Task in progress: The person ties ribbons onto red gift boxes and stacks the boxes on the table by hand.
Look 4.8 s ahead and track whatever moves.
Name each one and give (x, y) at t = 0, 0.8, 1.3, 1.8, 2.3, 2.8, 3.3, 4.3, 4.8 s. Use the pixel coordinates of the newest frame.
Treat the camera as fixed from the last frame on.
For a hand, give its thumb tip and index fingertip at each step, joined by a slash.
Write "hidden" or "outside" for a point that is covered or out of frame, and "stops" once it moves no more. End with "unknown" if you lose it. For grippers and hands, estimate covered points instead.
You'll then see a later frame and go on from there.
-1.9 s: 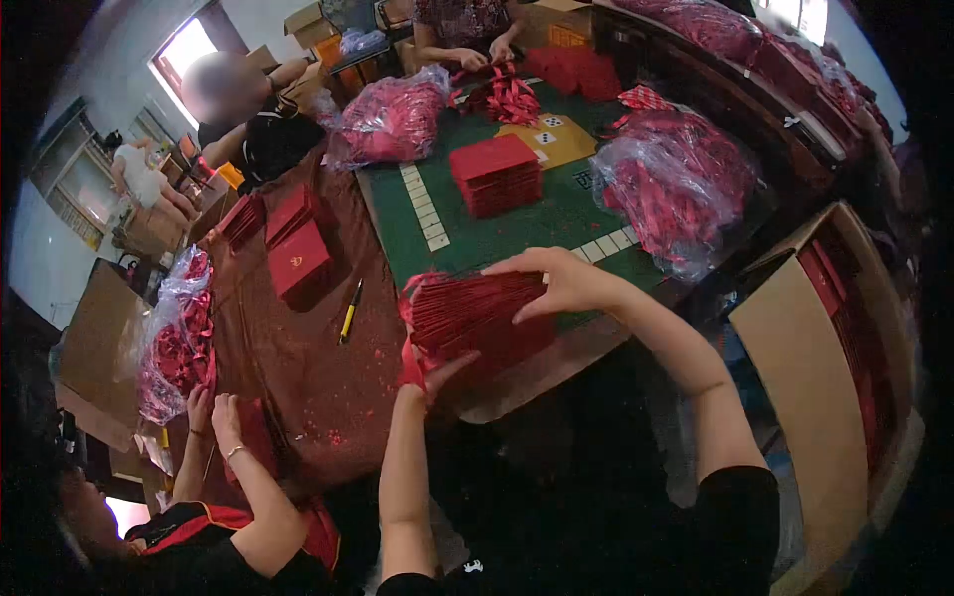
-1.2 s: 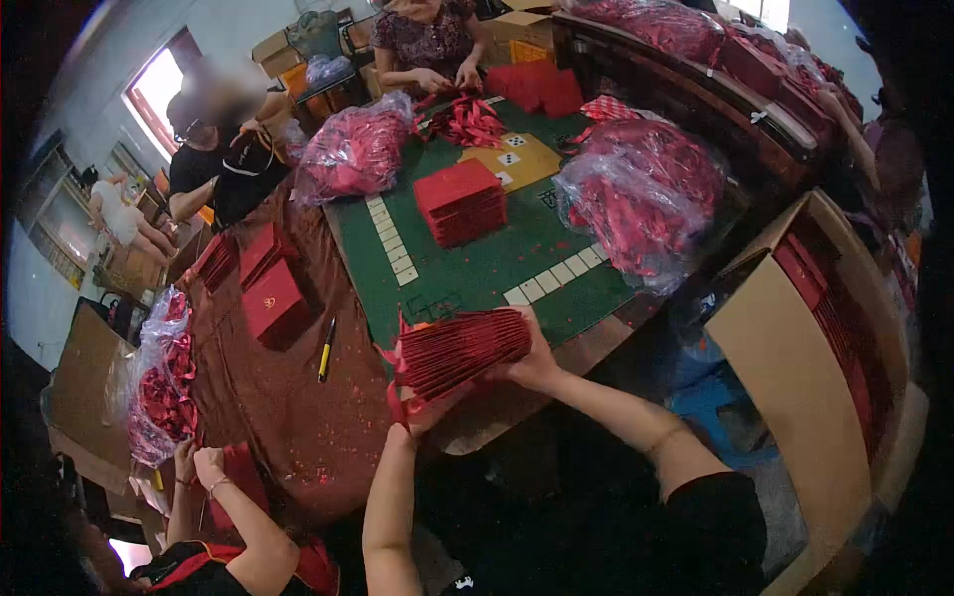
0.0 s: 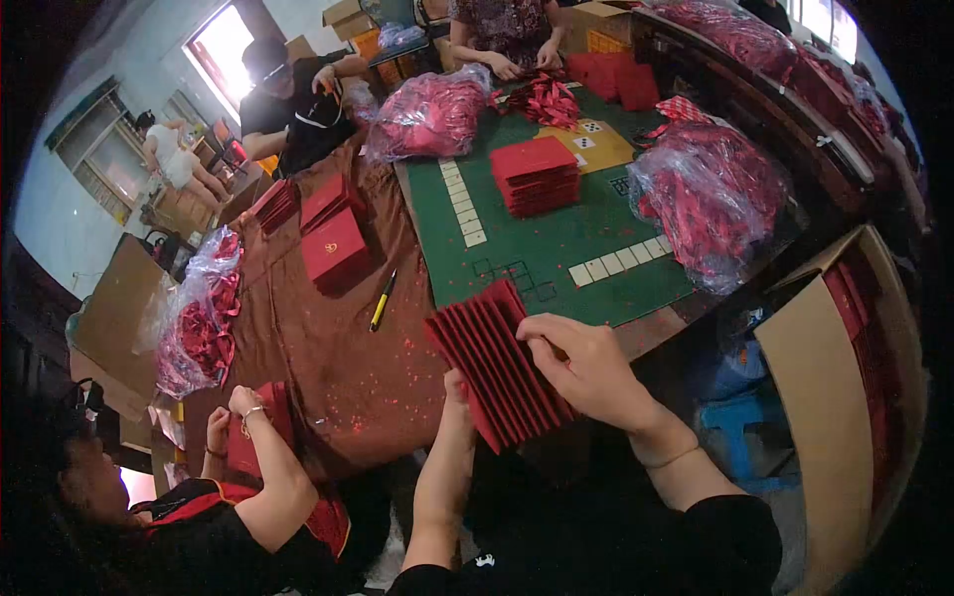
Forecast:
stack of red gift bags with ribbons: (496, 365) (494, 366) (494, 362) (483, 327) (511, 319) (466, 310) (506, 301) (436, 201) (440, 200)
left hand: (496, 356)/(490, 325) (486, 355)/(483, 325) (482, 355)/(479, 326) (463, 348)/(459, 321) (481, 326)/(479, 302) (483, 310)/(484, 288) (453, 323)/(470, 297) (412, 226)/(414, 214) (424, 214)/(423, 209)
right hand: (530, 350)/(525, 328) (509, 374)/(517, 342) (510, 376)/(511, 340) (534, 376)/(539, 268) (550, 345)/(555, 275) (525, 307)/(526, 262) (543, 319)/(531, 278) (439, 205)/(453, 231) (541, 122)/(560, 126)

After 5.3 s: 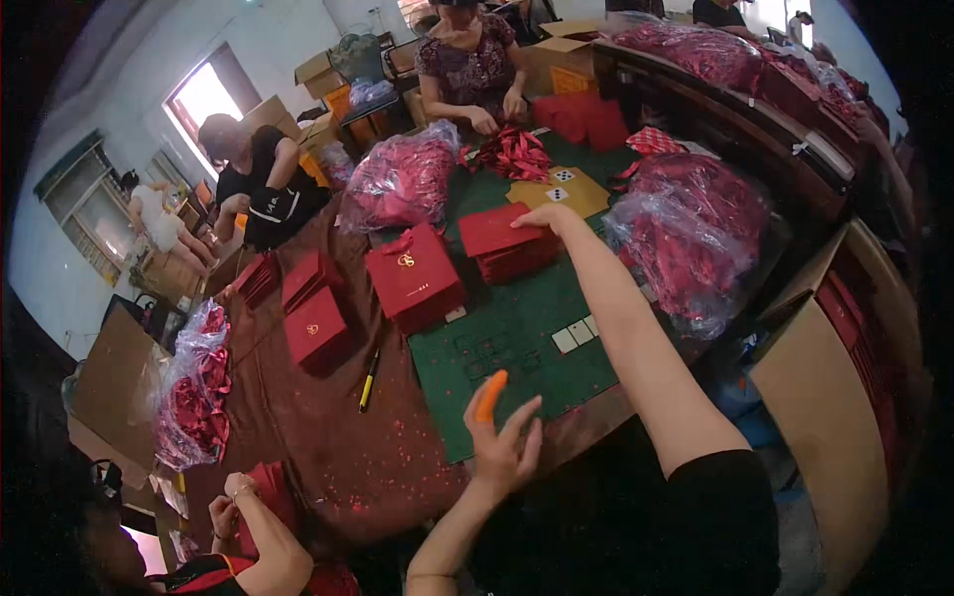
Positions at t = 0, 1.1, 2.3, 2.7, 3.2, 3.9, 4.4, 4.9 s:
stack of red gift bags without ribbons: (508, 243) (448, 372) stops
red gift bag with gold logo: hidden hidden (588, 381) (580, 421) (560, 442) (557, 445) stops
red satin ribbon: hidden hidden hidden (611, 313) (606, 336) (658, 409) (622, 504) hidden
left hand: (532, 422)/(535, 398) (434, 410)/(402, 396) (576, 389)/(572, 371) (576, 431)/(566, 401) (540, 441)/(508, 413) (521, 439)/(512, 425) (519, 448)/(511, 435) (517, 447)/(508, 431)
right hand: (509, 222)/(516, 222) (462, 364)/(470, 356) (616, 257)/(621, 255) (614, 352)/(613, 347) (608, 294)/(631, 304) (762, 362)/(739, 373) (591, 443)/(567, 430) (533, 455)/(531, 441)

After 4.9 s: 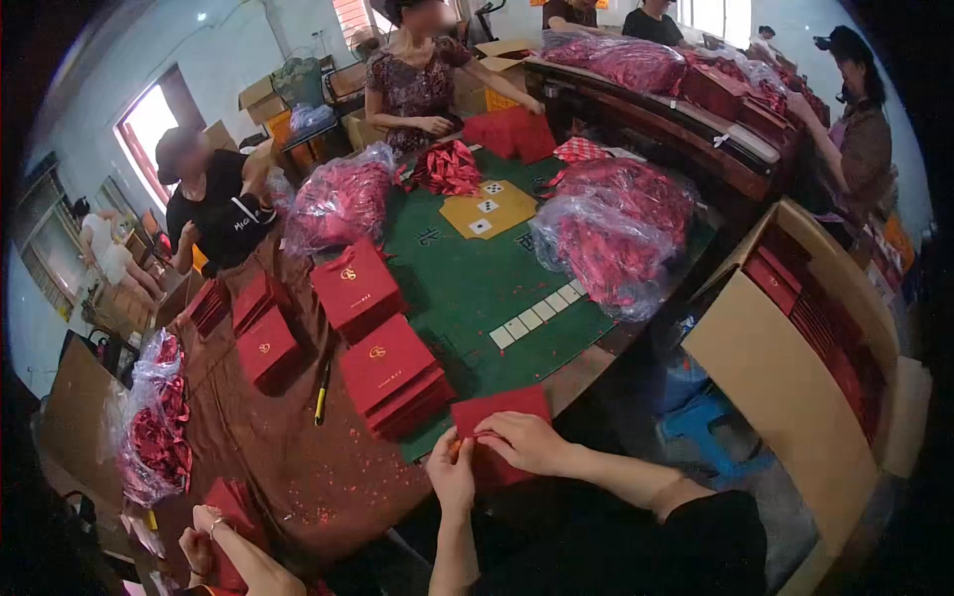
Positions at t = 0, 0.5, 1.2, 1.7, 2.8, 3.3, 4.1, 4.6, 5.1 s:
red gift bag with gold logo: (504, 435) (503, 433) (502, 432) (507, 432) (499, 423) (493, 428) (502, 435) (480, 434) (491, 429)
left hand: (468, 437)/(458, 424) (468, 438)/(459, 427) (472, 438)/(459, 422) (472, 442)/(458, 427) (472, 438)/(455, 424) (463, 440)/(447, 427) (468, 437)/(458, 424) (451, 449)/(442, 427) (449, 445)/(445, 440)
right hand: (483, 439)/(480, 427) (484, 427)/(483, 419) (484, 435)/(482, 429) (477, 428)/(483, 428) (473, 431)/(478, 422) (474, 438)/(472, 430) (483, 435)/(472, 424) (462, 430)/(461, 426) (468, 440)/(474, 430)

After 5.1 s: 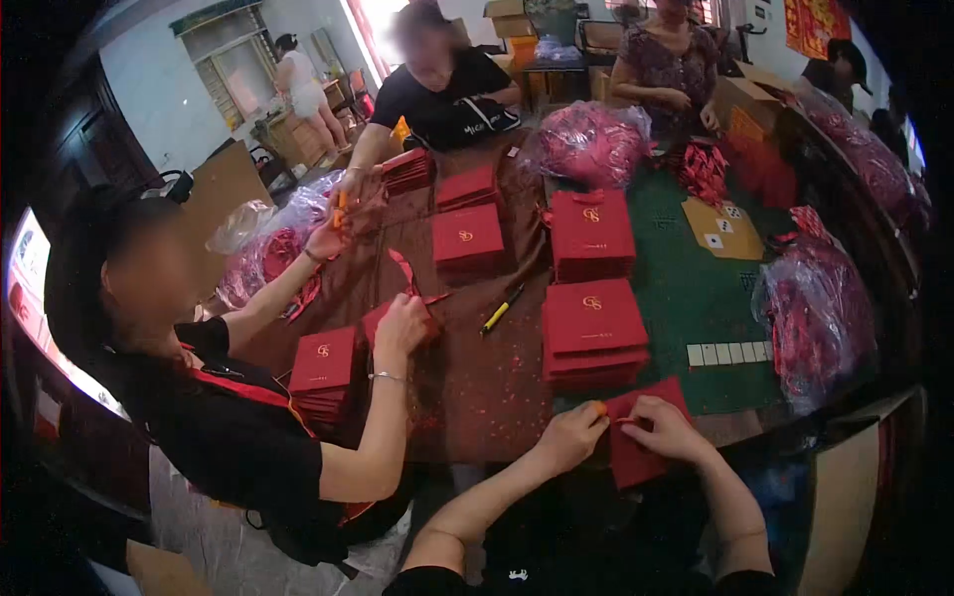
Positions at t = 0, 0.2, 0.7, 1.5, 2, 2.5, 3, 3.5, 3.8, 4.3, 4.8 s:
red satin ribbon: hidden hidden (662, 456) (649, 475) (657, 489) (651, 427) (660, 426) (655, 426) (646, 428) (637, 427) (641, 422)
left hand: (606, 425)/(605, 418) (596, 424)/(605, 414) (556, 421)/(568, 396) (616, 453)/(619, 423) (617, 453)/(617, 422) (601, 455)/(602, 442) (601, 461)/(603, 448) (603, 460)/(604, 450) (601, 462)/(609, 447) (601, 461)/(612, 451) (599, 458)/(603, 458)
right hand: (625, 430)/(634, 424) (629, 429)/(635, 424) (629, 430)/(636, 427) (669, 530)/(658, 535) (678, 546)/(662, 550) (639, 446)/(636, 439) (634, 458)/(635, 456) (627, 461)/(629, 452) (626, 462)/(629, 456) (626, 457)/(626, 455) (645, 418)/(643, 446)

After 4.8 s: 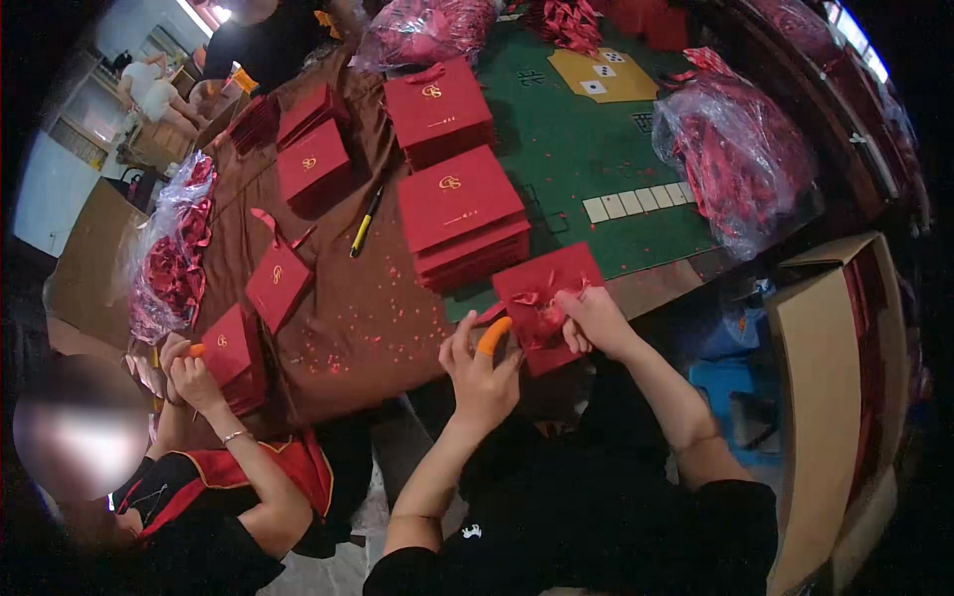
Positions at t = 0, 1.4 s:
left hand: (512, 356)/(516, 355) (494, 351)/(492, 342)
right hand: (549, 299)/(559, 330) (546, 296)/(548, 309)

